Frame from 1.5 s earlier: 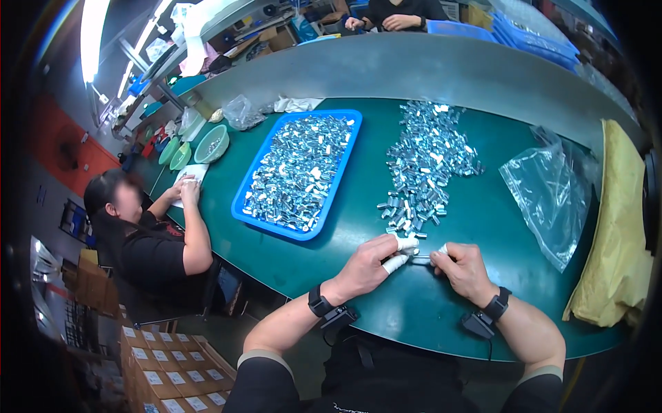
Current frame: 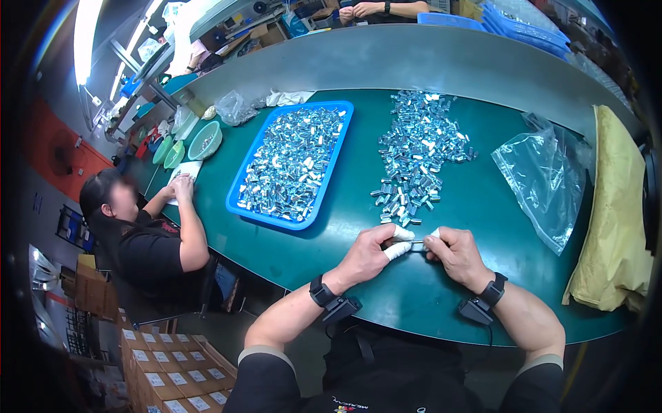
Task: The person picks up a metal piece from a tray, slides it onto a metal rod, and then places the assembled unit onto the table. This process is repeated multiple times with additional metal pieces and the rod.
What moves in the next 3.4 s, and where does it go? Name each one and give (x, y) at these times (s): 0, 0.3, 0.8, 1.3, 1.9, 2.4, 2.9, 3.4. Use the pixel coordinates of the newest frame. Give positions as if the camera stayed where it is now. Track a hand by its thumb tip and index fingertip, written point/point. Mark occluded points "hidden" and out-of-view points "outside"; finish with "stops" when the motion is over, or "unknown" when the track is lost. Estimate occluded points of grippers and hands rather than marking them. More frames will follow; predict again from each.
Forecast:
thin metal rod: (419, 242) (419, 242) (417, 239) (425, 239) (421, 233) (414, 233) (415, 229) (415, 246)
small shiny metal piece: (404, 241) (404, 241) (402, 238) (405, 237) (385, 224) hidden hidden hidden
left hand: (406, 247)/(410, 238) (407, 246)/(411, 237) (406, 244)/(410, 236) (415, 241)/(416, 235) (392, 229)/(393, 223) (365, 192)/(366, 179) (387, 231)/(389, 220) (402, 254)/(404, 244)
right hand: (424, 245)/(428, 252) (428, 240)/(429, 246) (423, 241)/(426, 245) (433, 238)/(434, 247) (436, 231)/(437, 243) (430, 232)/(431, 242) (432, 229)/(432, 239) (424, 244)/(426, 246)

